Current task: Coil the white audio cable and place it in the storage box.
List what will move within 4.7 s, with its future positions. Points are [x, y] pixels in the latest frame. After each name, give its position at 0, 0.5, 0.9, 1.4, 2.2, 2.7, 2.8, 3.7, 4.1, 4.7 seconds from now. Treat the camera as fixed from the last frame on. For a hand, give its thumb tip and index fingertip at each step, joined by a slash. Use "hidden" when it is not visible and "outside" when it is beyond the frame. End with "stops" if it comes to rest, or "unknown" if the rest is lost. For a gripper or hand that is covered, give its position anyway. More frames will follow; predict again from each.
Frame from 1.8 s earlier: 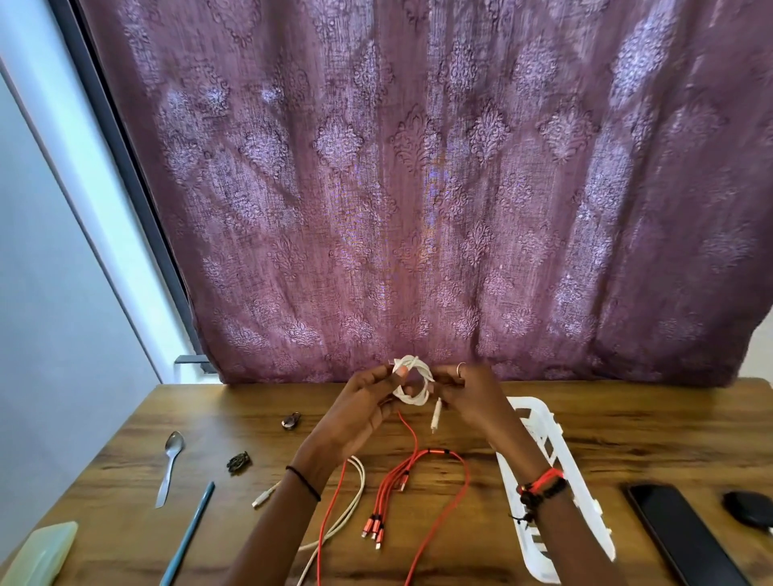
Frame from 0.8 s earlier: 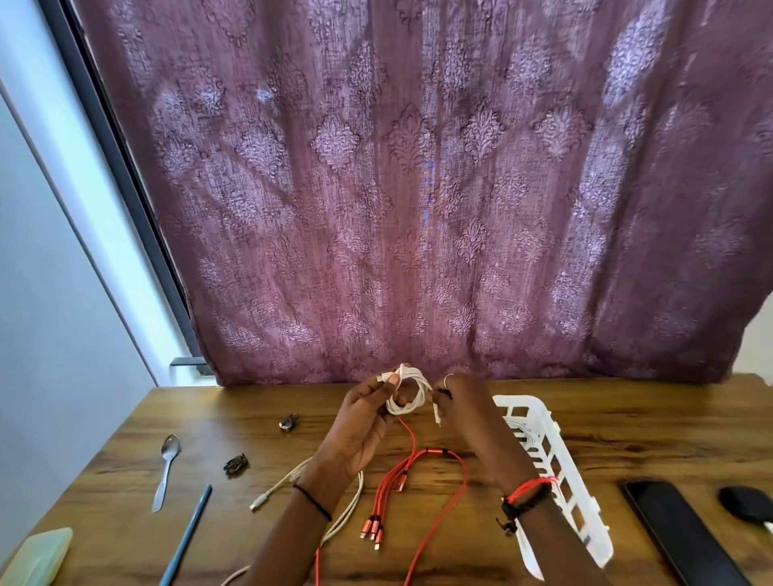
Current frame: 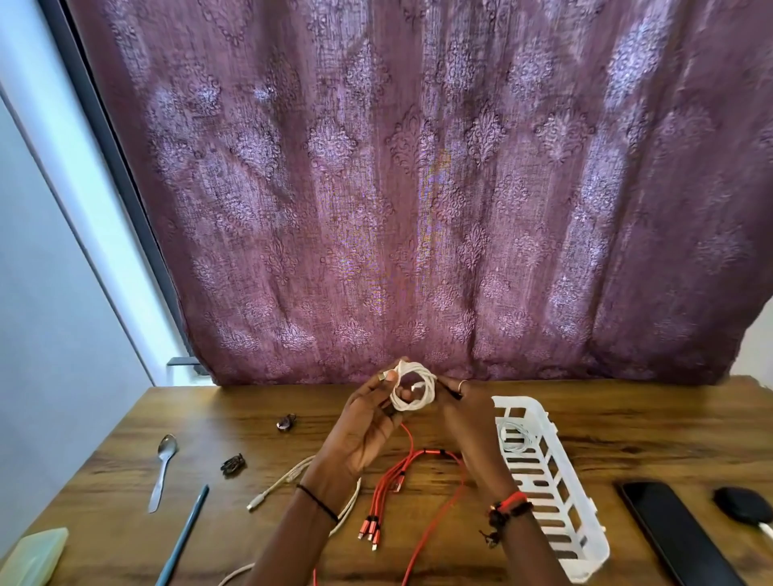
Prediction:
white audio cable: [413, 385] [411, 385] [410, 380] [410, 375] [403, 372] [403, 386] [410, 394] [537, 458] [526, 466] [526, 470]
left hand: [400, 377]/[414, 366] [401, 374]/[421, 375] [401, 383]/[408, 380] [403, 381]/[406, 376] [394, 381]/[400, 378] [402, 395]/[403, 385] [409, 403]/[414, 392] [526, 479]/[522, 477] [526, 491]/[512, 476] [519, 494]/[511, 475]
right hand: [427, 380]/[419, 376] [418, 381]/[415, 391] [417, 377]/[423, 378] [419, 375]/[421, 371] [401, 387]/[401, 372] [407, 392]/[419, 383] [417, 396]/[428, 385] [551, 453]/[539, 445] [538, 451]/[523, 449] [534, 450]/[526, 446]

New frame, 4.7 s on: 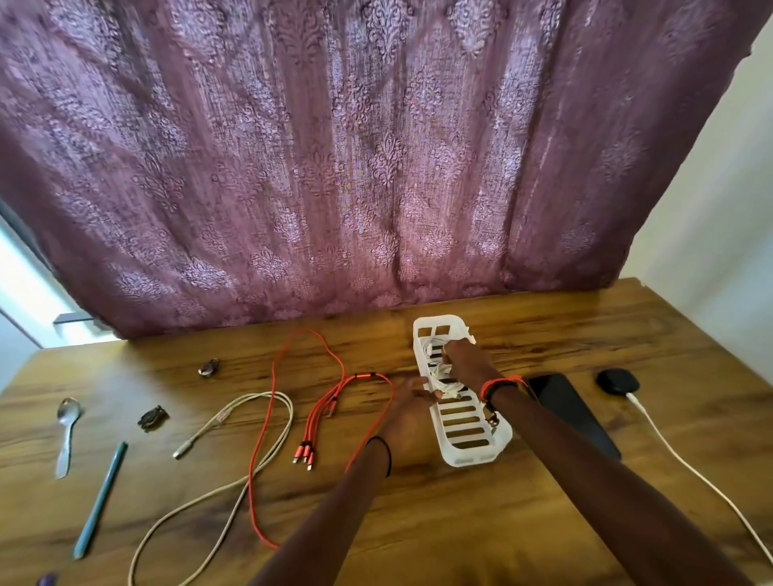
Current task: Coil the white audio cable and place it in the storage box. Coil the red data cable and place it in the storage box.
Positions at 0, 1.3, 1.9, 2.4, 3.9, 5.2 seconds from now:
red multi-head data cable: [326, 401] [323, 394] [284, 417] [276, 419] [308, 390] [337, 378]
left hand: [440, 401]/[434, 386] [328, 391]/[328, 388] [296, 302]/[318, 306] [284, 251]/[292, 233] [289, 249]/[310, 261] [266, 214]/[286, 198]
right hand: [455, 361]/[449, 359] [355, 363]/[344, 362] [325, 289]/[321, 292] [313, 263]/[322, 256] [318, 234]/[306, 228] [321, 294]/[308, 278]

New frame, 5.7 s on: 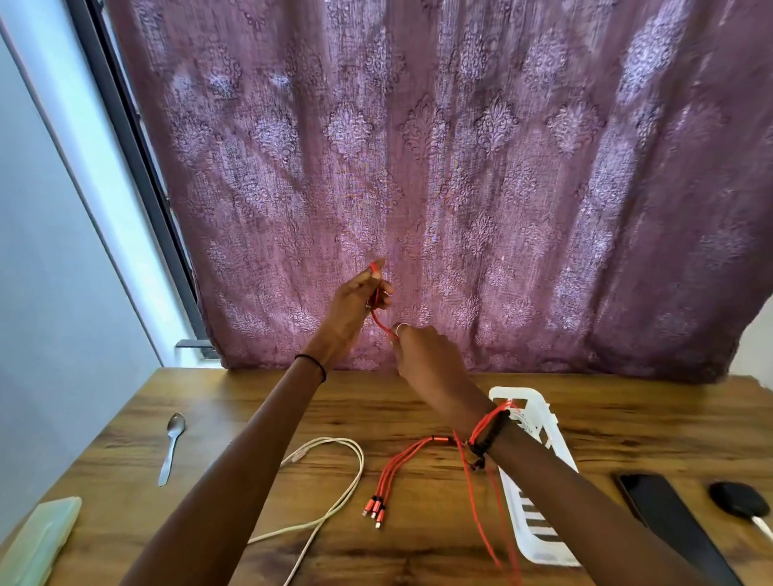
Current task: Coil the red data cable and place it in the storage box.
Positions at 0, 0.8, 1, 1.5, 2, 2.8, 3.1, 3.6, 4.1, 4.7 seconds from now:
red multi-head data cable: [451, 437] [387, 264] [383, 263] [376, 262] [370, 255] [363, 239] [367, 249] [383, 254] [385, 259] [375, 246]
left hand: [378, 277]/[384, 265] [372, 268]/[390, 276] [370, 262]/[392, 260] [359, 249]/[379, 248] [349, 241]/[369, 224] [371, 238]/[377, 228] [370, 247]/[375, 249] [378, 251]/[392, 265] [372, 249]/[383, 265] [360, 235]/[383, 219]
right hand: [402, 339]/[396, 332] [395, 254]/[390, 251] [396, 249]/[393, 244] [386, 238]/[379, 233] [382, 252]/[376, 246] [370, 304]/[376, 311] [380, 283]/[385, 292] [397, 247]/[389, 237] [399, 247]/[395, 235] [399, 261]/[405, 260]

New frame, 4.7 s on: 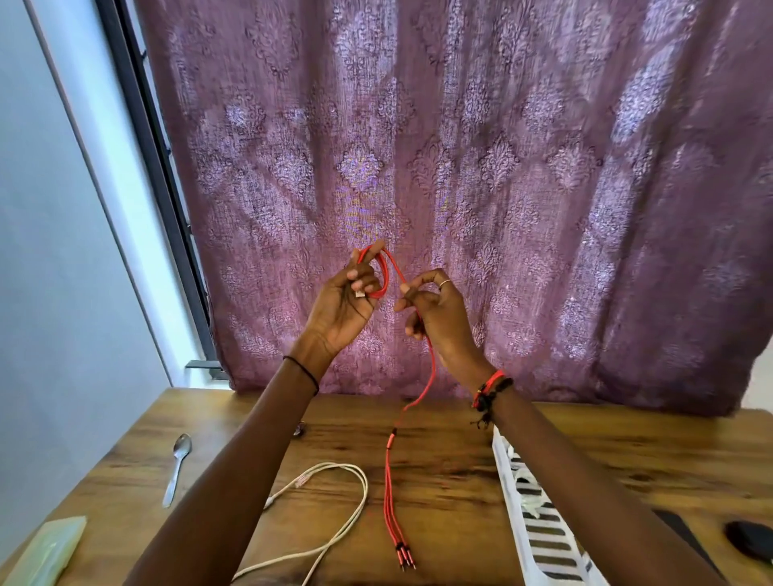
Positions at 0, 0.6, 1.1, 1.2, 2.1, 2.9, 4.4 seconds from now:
red multi-head data cable: [383, 274] [375, 266] [380, 253] [380, 255] [404, 280] [388, 281] [410, 305]
left hand: [370, 264]/[391, 249] [372, 238]/[383, 233] [387, 251]/[398, 239] [385, 256]/[392, 267] [389, 266]/[412, 274] [374, 270]/[391, 253] [402, 308]/[420, 310]
right hand: [406, 289]/[412, 288] [380, 311]/[373, 300] [391, 291]/[392, 295] [396, 283]/[398, 289] [420, 261]/[413, 258] [403, 299]/[395, 301] [420, 296]/[415, 287]

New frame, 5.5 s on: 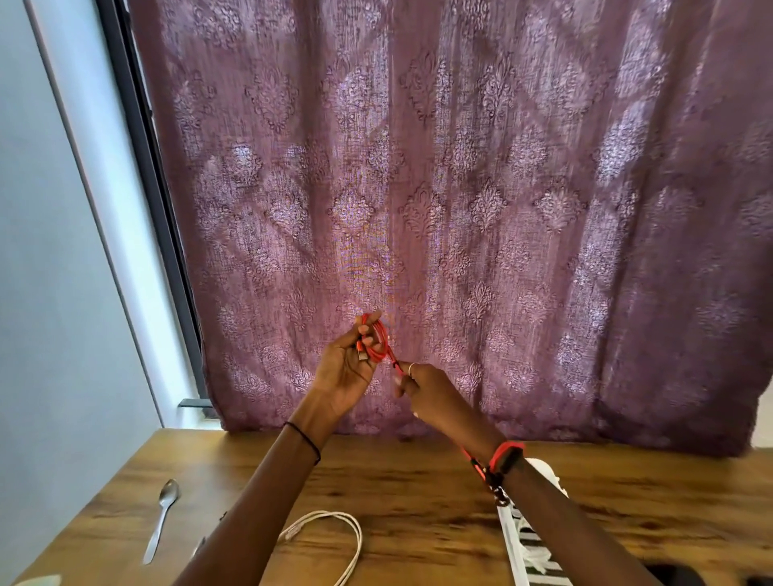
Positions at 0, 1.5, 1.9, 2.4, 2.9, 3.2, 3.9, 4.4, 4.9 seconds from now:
red multi-head data cable: [379, 342] [415, 375] [419, 390] [408, 389] [412, 390] [415, 387] [417, 396] [425, 398] [421, 388]
left hand: [367, 327]/[385, 316] [416, 358]/[426, 382] [416, 369]/[421, 389] [405, 368]/[422, 378] [409, 372]/[423, 375] [407, 366]/[423, 373] [405, 372]/[415, 372] [412, 374]/[423, 374] [410, 366]/[420, 366]
right hand: [401, 375]/[392, 390] [444, 358]/[431, 350] [431, 371]/[417, 362] [420, 385]/[406, 352] [424, 377]/[405, 363] [423, 375]/[404, 364] [418, 396]/[414, 356] [436, 405]/[415, 357] [425, 387]/[429, 361]

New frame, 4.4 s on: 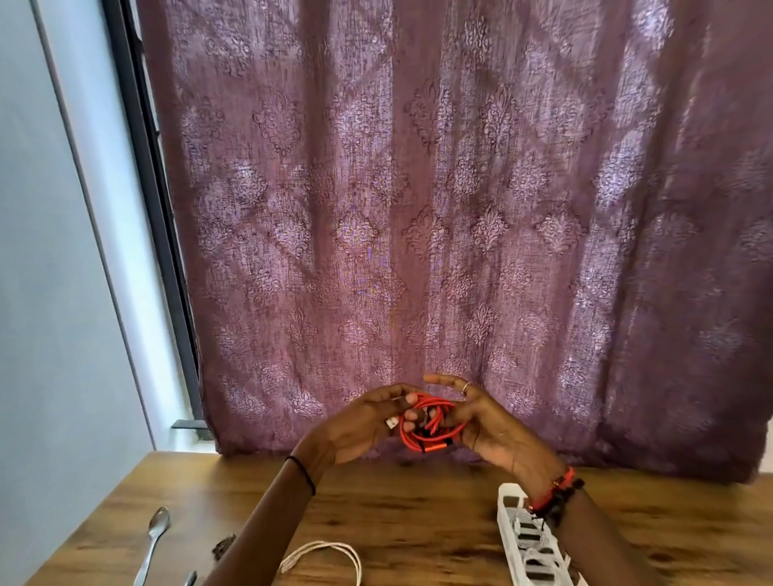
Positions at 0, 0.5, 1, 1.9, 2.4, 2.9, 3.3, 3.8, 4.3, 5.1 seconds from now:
red multi-head data cable: [429, 424] [424, 413] [421, 410] [417, 407] [412, 407] [413, 397] [404, 401] [419, 422] [428, 442] [421, 466]
left hand: [416, 398]/[427, 398] [414, 390]/[424, 390] [414, 391]/[427, 389] [410, 387]/[419, 388] [406, 391]/[417, 387] [402, 380]/[414, 379] [387, 391]/[397, 382] [401, 413]/[411, 404] [412, 447]/[424, 443] [396, 469]/[397, 481]
right hand: [440, 431]/[419, 381] [429, 412]/[433, 385] [439, 413]/[422, 395] [450, 419]/[427, 405] [440, 401]/[427, 376] [448, 416]/[435, 400] [427, 403]/[429, 371] [424, 403]/[424, 414] [434, 425]/[438, 428] [423, 456]/[427, 452]

